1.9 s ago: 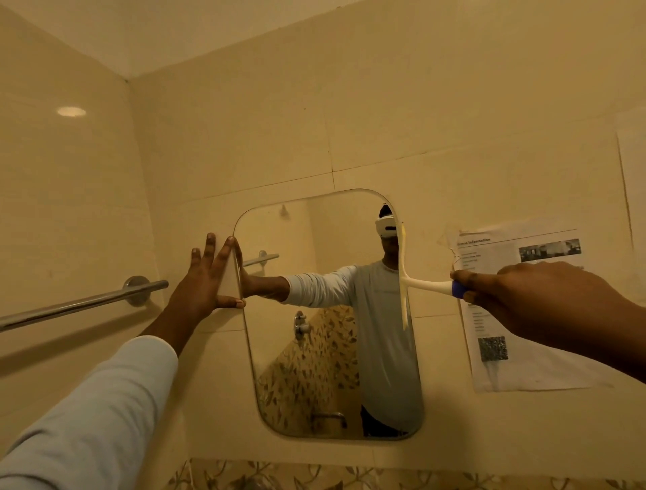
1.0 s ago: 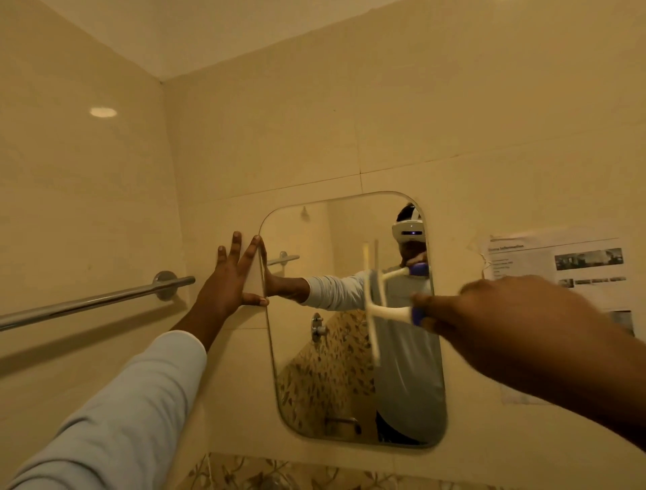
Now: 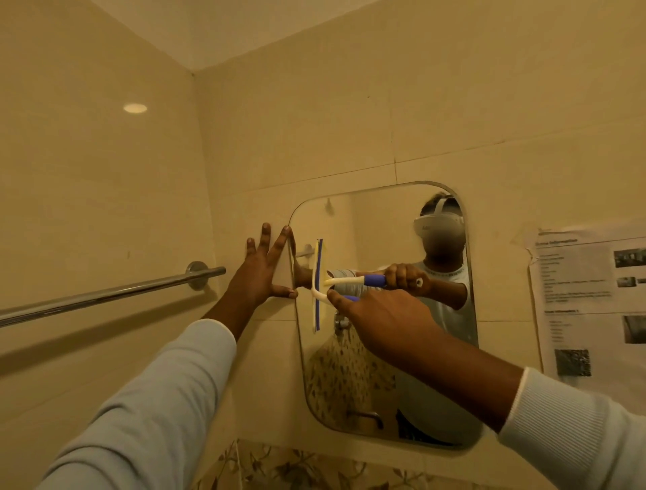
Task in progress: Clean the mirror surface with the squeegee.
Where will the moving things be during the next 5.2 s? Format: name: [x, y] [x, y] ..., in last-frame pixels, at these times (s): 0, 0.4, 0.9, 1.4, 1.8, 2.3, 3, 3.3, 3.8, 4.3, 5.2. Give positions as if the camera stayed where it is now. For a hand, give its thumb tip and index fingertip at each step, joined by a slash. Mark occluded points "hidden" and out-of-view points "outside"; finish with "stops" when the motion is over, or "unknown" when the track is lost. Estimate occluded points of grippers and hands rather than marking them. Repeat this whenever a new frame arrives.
white squeegee with blue handle: [325, 298] [347, 301] [400, 309] [456, 314] [505, 326] [393, 375] [326, 369] [356, 376] [406, 380] [472, 386] [396, 400]
right hand: [355, 311]/[327, 278] [381, 317]/[350, 280] [437, 322]/[401, 283] [509, 334]/[466, 290] [571, 356]/[527, 303] [435, 405]/[402, 361] [361, 387]/[332, 351] [395, 397]/[360, 356] [449, 408]/[414, 361] [526, 422]/[489, 372] [423, 423]/[438, 427]

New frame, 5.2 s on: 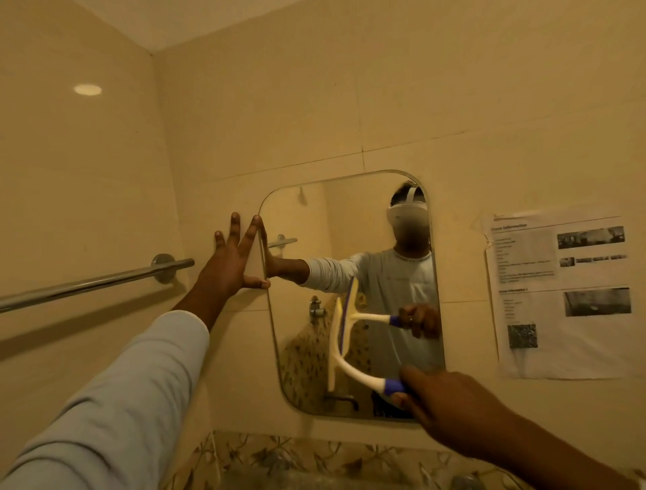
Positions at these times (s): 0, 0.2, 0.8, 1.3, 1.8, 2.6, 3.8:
white squeegee with blue handle: [365, 380] [312, 390] [305, 385] [356, 397] [415, 408] [478, 417] [346, 420]
right hand: [390, 400]/[404, 402] [329, 396]/[347, 402] [321, 389]/[333, 390] [374, 402]/[385, 404] [437, 417]/[453, 419] [504, 438]/[529, 445] [362, 425]/[375, 423]

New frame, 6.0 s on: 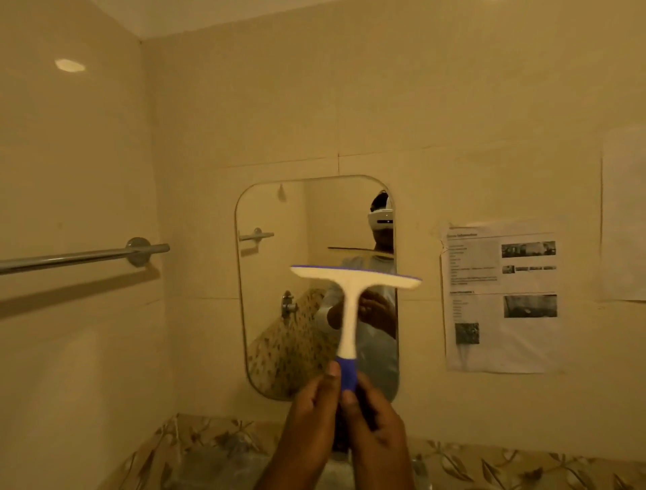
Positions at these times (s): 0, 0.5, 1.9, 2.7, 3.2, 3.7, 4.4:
white squeegee with blue handle: [349, 323] [273, 310] [248, 243] [246, 339] [248, 402] [247, 379] [292, 233]
left hand: [322, 362]/[346, 372] [270, 344]/[293, 348] [245, 258]/[259, 282] [242, 356]/[254, 381] [241, 419]/[255, 450] [250, 387]/[276, 418] [290, 245]/[299, 273]
right hand: [342, 391]/[341, 366] [330, 345]/[321, 328] [383, 255]/[389, 212] stops

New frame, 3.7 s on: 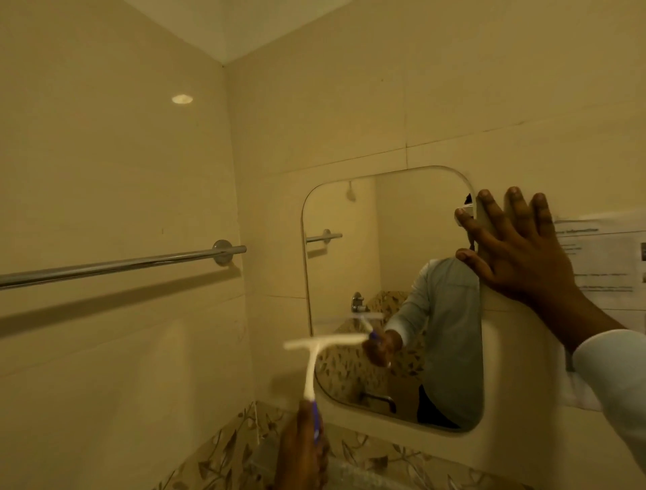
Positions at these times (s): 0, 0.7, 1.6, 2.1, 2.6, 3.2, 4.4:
white squeegee with blue handle: [310, 380] [353, 234] [366, 402] [372, 412] [381, 216] [406, 293] [396, 419]
left hand: [312, 389]/[339, 425] [350, 246]/[361, 276] [363, 424]/[376, 454] [368, 416]/[384, 438] [380, 233]/[394, 262] [407, 316]/[419, 339] [394, 435]/[409, 453]
right hand: [462, 254]/[469, 205] [462, 254]/[468, 207] [461, 253]/[468, 206] [462, 252]/[469, 206] [467, 250]/[476, 203] [488, 236]/[495, 197] [488, 232]/[519, 183]

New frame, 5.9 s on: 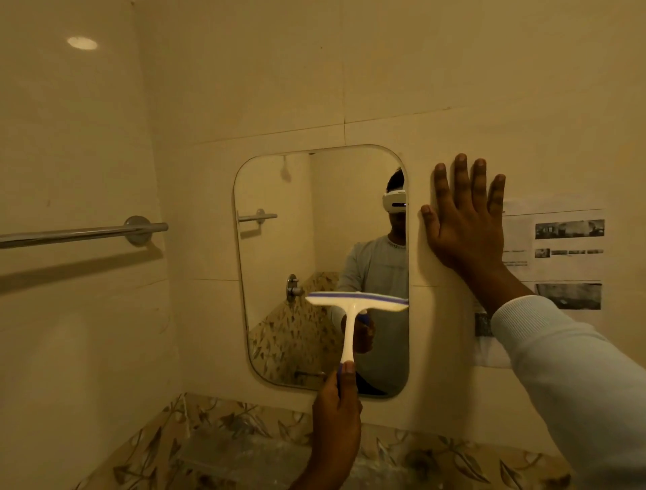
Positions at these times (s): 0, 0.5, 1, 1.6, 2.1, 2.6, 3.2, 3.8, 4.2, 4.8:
white squeegee with blue handle: [349, 338] [354, 416] [319, 337] [305, 204] [310, 297] [312, 377] [285, 288] [260, 206] [251, 192] [251, 232]
left hand: [349, 365]/[361, 383] [354, 442]/[363, 469] [316, 352]/[336, 377] [301, 217]/[315, 250] [308, 316]/[318, 347] [309, 399]/[320, 427] [283, 313]/[299, 334] [259, 220]/[271, 251] [248, 205]/[262, 235] [246, 245]/[257, 276]

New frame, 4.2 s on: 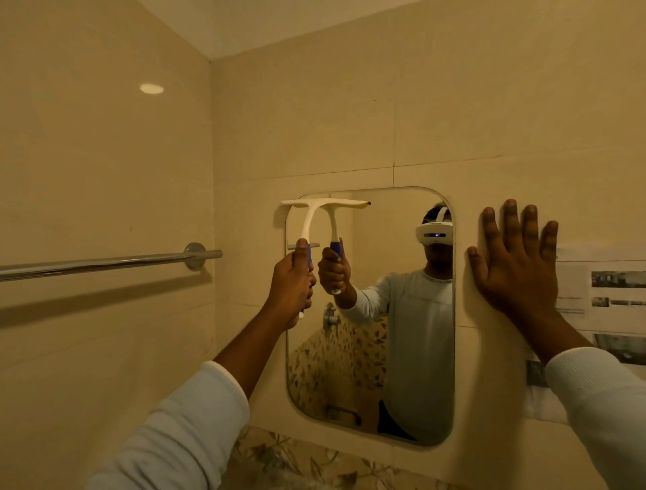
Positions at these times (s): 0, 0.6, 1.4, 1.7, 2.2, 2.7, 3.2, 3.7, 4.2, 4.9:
white squeegee with blue handle: [306, 227] [302, 264] [307, 390] [308, 438] [299, 385] [311, 250] [324, 239] [316, 233] [367, 232] [440, 254]
left hand: [303, 239]/[312, 268] [298, 277]/[304, 307] [300, 412]/[305, 444] [300, 460]/outside [310, 417]/[328, 433] [325, 296]/[347, 302] [297, 340]/[283, 271] stops
right hand: [475, 250]/[498, 209] [474, 251]/[496, 210] [474, 250]/[497, 208] [473, 250]/[495, 208] [414, 296]/[409, 285] [341, 290]/[347, 292] [356, 252]/[368, 242] [347, 243]/[359, 235] [406, 244]/[411, 235] [506, 282]/[499, 248]

